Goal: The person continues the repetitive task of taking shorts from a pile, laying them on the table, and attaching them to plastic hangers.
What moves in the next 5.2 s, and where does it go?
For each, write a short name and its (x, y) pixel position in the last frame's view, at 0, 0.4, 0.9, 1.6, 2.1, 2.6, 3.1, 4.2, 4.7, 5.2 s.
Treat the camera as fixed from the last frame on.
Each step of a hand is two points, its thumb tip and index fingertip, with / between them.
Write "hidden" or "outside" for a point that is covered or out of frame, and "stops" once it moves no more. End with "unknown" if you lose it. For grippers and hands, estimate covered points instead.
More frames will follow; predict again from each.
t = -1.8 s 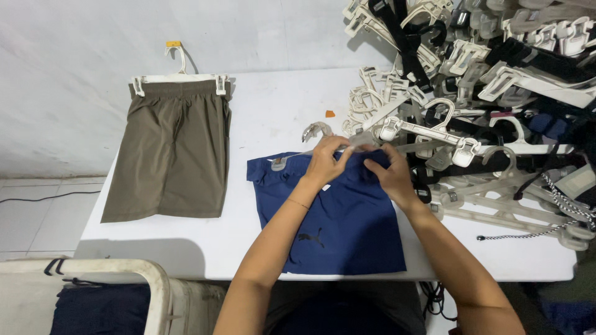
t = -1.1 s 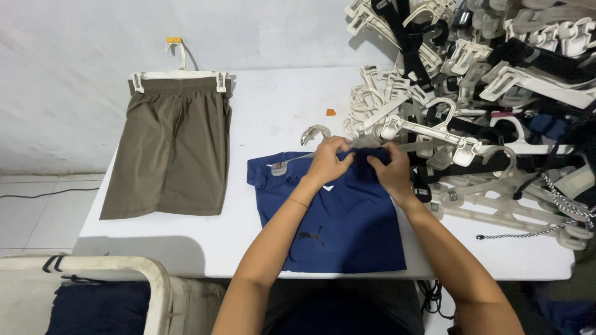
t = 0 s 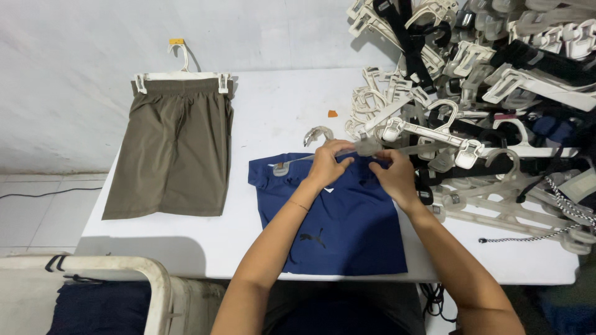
left hand: (352, 160)/(355, 149) (353, 160)/(354, 145) (351, 157)/(353, 141) (348, 153)/(348, 150) (355, 160)/(357, 156) (361, 162)/(361, 158) (368, 174)/(361, 164) (354, 159)/(348, 156) (358, 163)/(352, 152) (356, 168)/(351, 158)
right hand: (371, 163)/(376, 154) (376, 164)/(377, 150) (377, 165)/(370, 147) (373, 168)/(369, 148) (378, 157)/(390, 149) (382, 150)/(385, 144) (384, 149)/(383, 145) (373, 157)/(377, 143) (380, 158)/(382, 151) (376, 163)/(369, 156)

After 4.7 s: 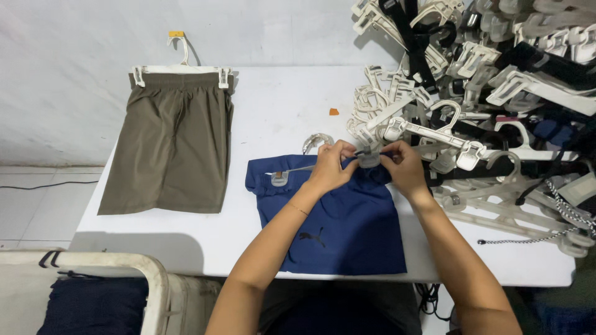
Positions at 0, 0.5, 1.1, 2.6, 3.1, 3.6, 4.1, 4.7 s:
clear plastic clip hanger: (322, 164) (321, 164) (325, 164) (326, 154) (324, 154) (327, 146) stops
left hand: (359, 162)/(353, 150) (357, 167)/(352, 157) (361, 169)/(356, 163) (352, 176)/(344, 158) (351, 164)/(342, 158) (338, 156)/(316, 129) (335, 156)/(323, 152) (333, 155)/(321, 151)
right hand: (380, 158)/(383, 150) (377, 162)/(370, 155) (372, 163)/(371, 155) (376, 158)/(385, 146) (374, 159)/(382, 148) (375, 157)/(373, 140) (365, 170)/(369, 147) (366, 170)/(369, 152)

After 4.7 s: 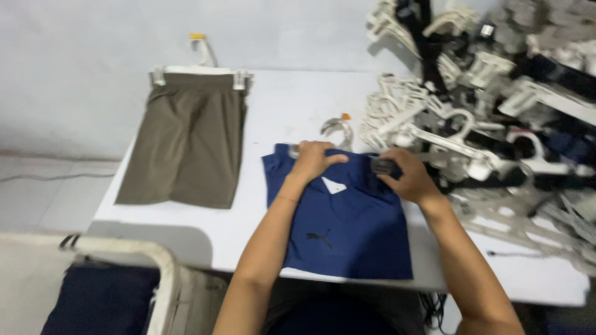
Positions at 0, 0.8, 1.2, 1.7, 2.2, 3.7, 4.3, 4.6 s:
blue Puma shorts: (343, 213) (319, 174) (256, 143) (184, 117) (200, 133) (183, 131) (187, 136) (188, 136)
clear plastic clip hanger: (339, 152) (316, 75) (251, 50) (187, 44) (197, 64) (190, 61) stops
left hand: (346, 159)/(333, 154) (354, 273)/(354, 222) (282, 207)/(286, 207) (210, 187)/(211, 176) (205, 142)/(183, 135) (150, 145)/(147, 148) (181, 158)/(149, 129) (190, 167)/(157, 139)
right hand: (378, 175)/(382, 157) (367, 85)/(369, 72) (302, 63)/(305, 50) (229, 58)/(234, 49) (233, 74)/(236, 65) (201, 211)/(193, 179) (182, 131)/(179, 116) (189, 115)/(205, 93)

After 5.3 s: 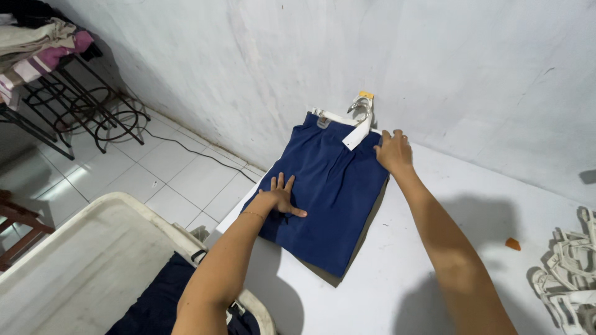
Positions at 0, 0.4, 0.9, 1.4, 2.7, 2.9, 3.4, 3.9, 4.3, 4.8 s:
clear plastic clip hanger: (355, 124) (360, 124) (363, 133) stops
left hand: (308, 219)/(293, 178) (310, 218)/(295, 178) (304, 218)/(295, 183) outside unknown
right hand: (376, 149)/(386, 134) (383, 141)/(396, 129) (330, 258)/(338, 233) outside unknown

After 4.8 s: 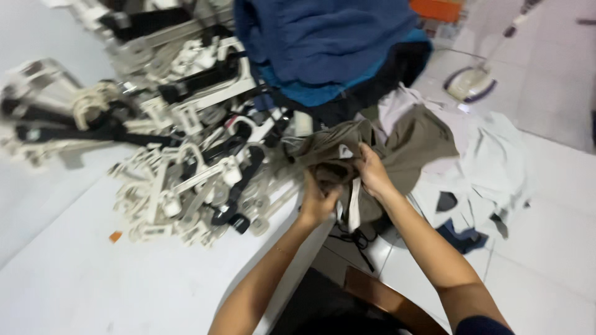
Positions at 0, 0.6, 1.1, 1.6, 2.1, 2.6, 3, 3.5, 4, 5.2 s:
olive-brown shorts: (343, 167) (287, 234) (231, 302) (191, 316) (181, 297) (186, 302) (162, 295) (159, 295) (156, 278) (162, 311)
left hand: (345, 186)/(320, 161) (239, 248)/(229, 218) (133, 319)/(129, 294) (59, 320)/(46, 292) outside outside (23, 329)/outside outside outside outside
right hand: (351, 161)/(352, 139) (305, 263)/(283, 222) outside/(189, 325) (122, 315)/(57, 316) (167, 249)/(156, 230) (157, 235)/(134, 228) (105, 230)/(105, 211) (140, 309)/(121, 321) (158, 246)/(157, 232) (219, 320)/(179, 302)

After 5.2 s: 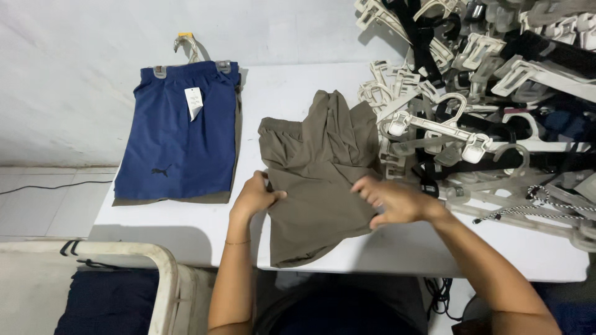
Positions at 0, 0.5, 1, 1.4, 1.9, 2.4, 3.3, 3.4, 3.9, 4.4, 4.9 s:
olive-brown shorts: (321, 181) (320, 178) (321, 178) (326, 188) (326, 189) (328, 191) (332, 195) (333, 193) (329, 198) (331, 201) (327, 197)
left hand: (283, 194)/(265, 179) (287, 173)/(277, 159) (279, 176)/(268, 161) (289, 199)/(262, 170) (315, 222)/(308, 208) (273, 274)/(288, 265) (290, 151)/(283, 140) (303, 149)/(297, 137) (296, 161)/(288, 168) (289, 160)/(279, 159) (263, 131)/(258, 143)
right hand: (370, 230)/(356, 191) (325, 206)/(342, 166) (354, 203)/(364, 194) (366, 251)/(356, 197) (356, 192)/(354, 177) (386, 181)/(374, 184) (340, 148)/(349, 128) (324, 133)/(345, 105) (389, 235)/(380, 241) (363, 171)/(370, 162) (363, 130)/(384, 126)

